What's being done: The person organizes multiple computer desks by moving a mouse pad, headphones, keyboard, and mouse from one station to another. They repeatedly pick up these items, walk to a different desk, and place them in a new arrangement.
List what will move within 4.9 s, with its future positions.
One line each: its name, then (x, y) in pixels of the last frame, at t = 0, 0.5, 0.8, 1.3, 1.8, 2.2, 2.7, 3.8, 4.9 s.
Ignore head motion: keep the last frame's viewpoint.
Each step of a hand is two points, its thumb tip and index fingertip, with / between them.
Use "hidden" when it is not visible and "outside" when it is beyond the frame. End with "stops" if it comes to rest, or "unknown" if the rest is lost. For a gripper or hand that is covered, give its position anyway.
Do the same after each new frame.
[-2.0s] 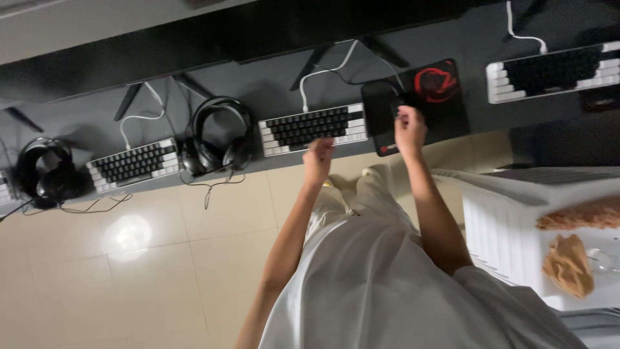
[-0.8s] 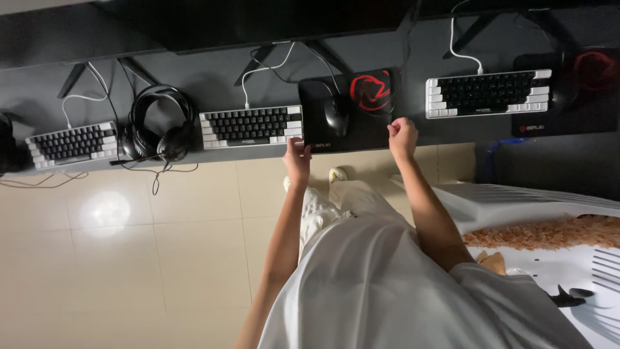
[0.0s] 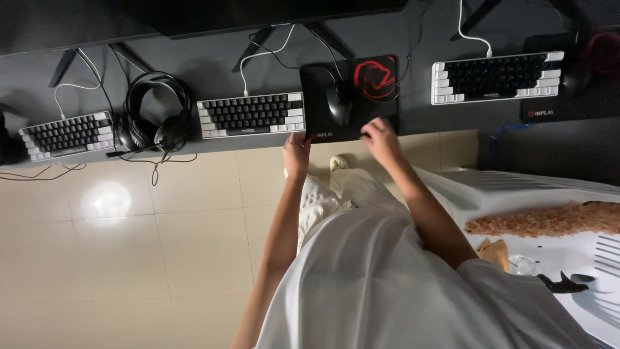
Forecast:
black wired mouse: (339, 104) (339, 104) (340, 101) (346, 105) (347, 106) (344, 106) (344, 104) (479, 220) (479, 220)
black and white keyboard: (252, 115) (250, 114) (252, 112) (266, 107) (267, 111) (268, 111) (269, 111) (426, 261) (426, 261)
left hand: (308, 139)/(303, 138) (299, 130)/(293, 123) (293, 131)/(290, 87) (300, 130)/(303, 83) (301, 130)/(304, 86) (301, 127)/(305, 84) (307, 130)/(304, 87) (333, 297)/(342, 292) outside
right hand: (363, 138)/(365, 131) (352, 139)/(354, 139) (337, 120)/(339, 103) (338, 119)/(343, 95) (338, 122)/(342, 94) (336, 122)/(339, 94) (337, 124)/(339, 95) (356, 306)/(377, 298) outside

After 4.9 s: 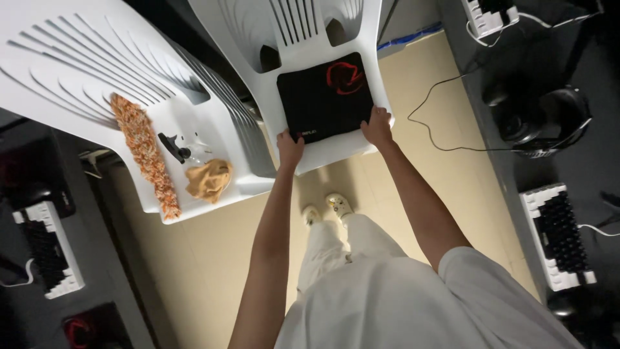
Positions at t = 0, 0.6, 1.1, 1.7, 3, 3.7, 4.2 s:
black mouse pad with red logo: (326, 98) (325, 95) (239, 181) outside outside stops
left hand: (302, 137)/(289, 126) (298, 124)/(293, 125) (226, 200)/(232, 185) outside outside outside outside
right hand: (362, 123)/(375, 105) (361, 115)/(381, 110) (288, 168)/(290, 163) outside outside outside outside

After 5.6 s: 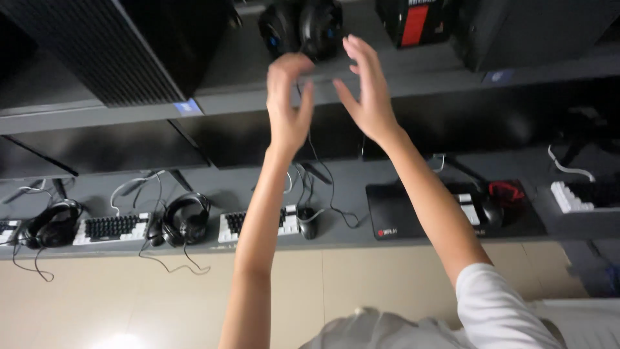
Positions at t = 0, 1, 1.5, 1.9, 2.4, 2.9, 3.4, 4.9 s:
black mouse pad with red logo: (402, 210) (403, 227) (370, 212) (355, 223) (358, 223) (356, 226) (351, 232) (346, 223)
black wired mouse: (307, 222) (307, 222) (307, 222) (311, 221) (316, 221) (337, 213) (358, 211) (330, 215)
left hand: (309, 84)/(306, 64) (369, 241)/(363, 237) (339, 230)/(339, 218) (324, 248)/(322, 228) (318, 262)/(329, 224) (343, 258)/(353, 218) (354, 254)/(371, 220) (305, 253)/(301, 248)
right hand: (336, 84)/(347, 43) (435, 228)/(449, 223) (394, 211)/(399, 203) (385, 223)/(387, 213) (390, 226)/(393, 216) (386, 229)/(390, 220) (382, 240)/(388, 230) (374, 231)/(379, 216)

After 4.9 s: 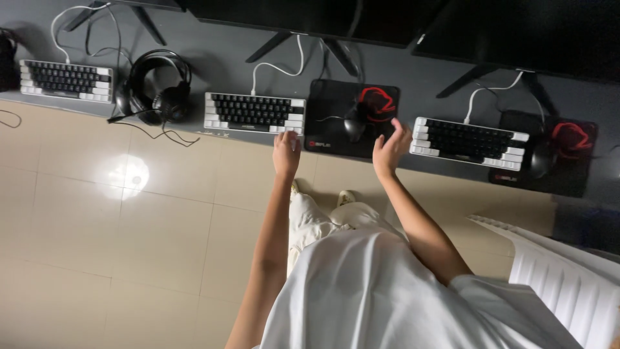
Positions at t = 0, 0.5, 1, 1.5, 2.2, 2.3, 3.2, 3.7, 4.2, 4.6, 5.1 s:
black mouse pad with red logo: (352, 119) (360, 120) (364, 119) (368, 121) (340, 118) (336, 117) (310, 109) (310, 109) (310, 109) (312, 118) (313, 118)
black wired mouse: (355, 121) (355, 121) (355, 121) (355, 121) (355, 121) (355, 121) (355, 121) (311, 106) (312, 116) stops
black and white keyboard: (255, 113) (252, 110) (245, 107) (240, 106) (239, 102) (239, 102) (257, 105) (259, 105) (254, 108) stops
left hand: (297, 141)/(294, 135) (283, 139)/(285, 96) (276, 139)/(284, 99) (270, 137)/(277, 98) (265, 135)/(267, 89) (265, 134)/(266, 88) (276, 130)/(281, 91) (273, 126)/(283, 90) (272, 130)/(267, 112) (271, 142)/(267, 141) (270, 140)/(265, 142)
right hand: (381, 135)/(394, 121) (320, 136)/(320, 121) (321, 126)/(331, 122) (330, 127)/(337, 120) (306, 116)/(309, 110) (300, 117)/(304, 108) (342, 112)/(341, 110) (314, 130)/(317, 105) (333, 139)/(344, 124) (350, 150)/(358, 149) (351, 148)/(356, 152)

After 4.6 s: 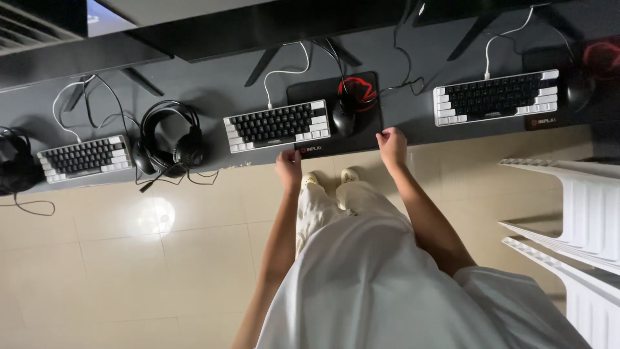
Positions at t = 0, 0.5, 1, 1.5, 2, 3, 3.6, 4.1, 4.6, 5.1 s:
black wired mouse: (344, 115) (344, 115) (344, 115) (344, 115) (344, 115) (344, 115) (344, 115) (355, 113) (347, 127) (347, 127)
black and white keyboard: (277, 126) (277, 126) (277, 126) (277, 126) (277, 126) (293, 121) (288, 121) (283, 138) stops
left hand: (297, 151)/(293, 151) (295, 149)/(290, 152) (295, 152)/(290, 154) (307, 159)/(306, 157) (310, 159)/(309, 159) (265, 139)/(251, 132) (260, 142)/(246, 133) (274, 154)/(259, 138) (343, 171)/(348, 159) outside
right hand: (377, 133)/(384, 129) (377, 131)/(383, 133) (379, 131)/(386, 130) (365, 153)/(366, 148) (369, 149)/(372, 149) (342, 128)/(353, 116) (334, 132)/(349, 116) (354, 128)/(353, 109) (377, 172)/(401, 156) outside

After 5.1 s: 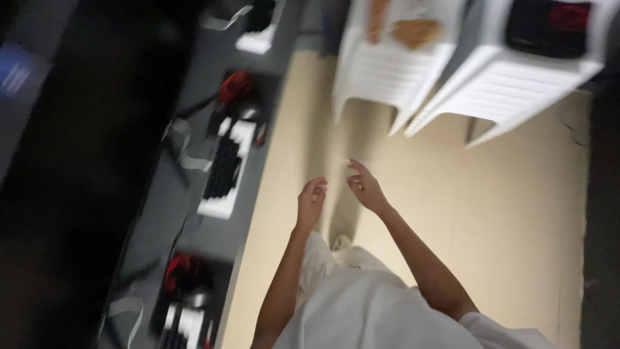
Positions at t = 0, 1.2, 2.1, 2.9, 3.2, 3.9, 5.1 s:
black mouse pad with red logo: (549, 27) (549, 27) outside outside outside (330, 87) (264, 128)
left hand: (320, 188)/(320, 178) outside outside outside outside (335, 115)/(329, 130) (271, 171)/(257, 177)
right hand: (347, 180)/(349, 158) outside outside outside outside (319, 61)/(316, 55) (273, 128)/(254, 120)

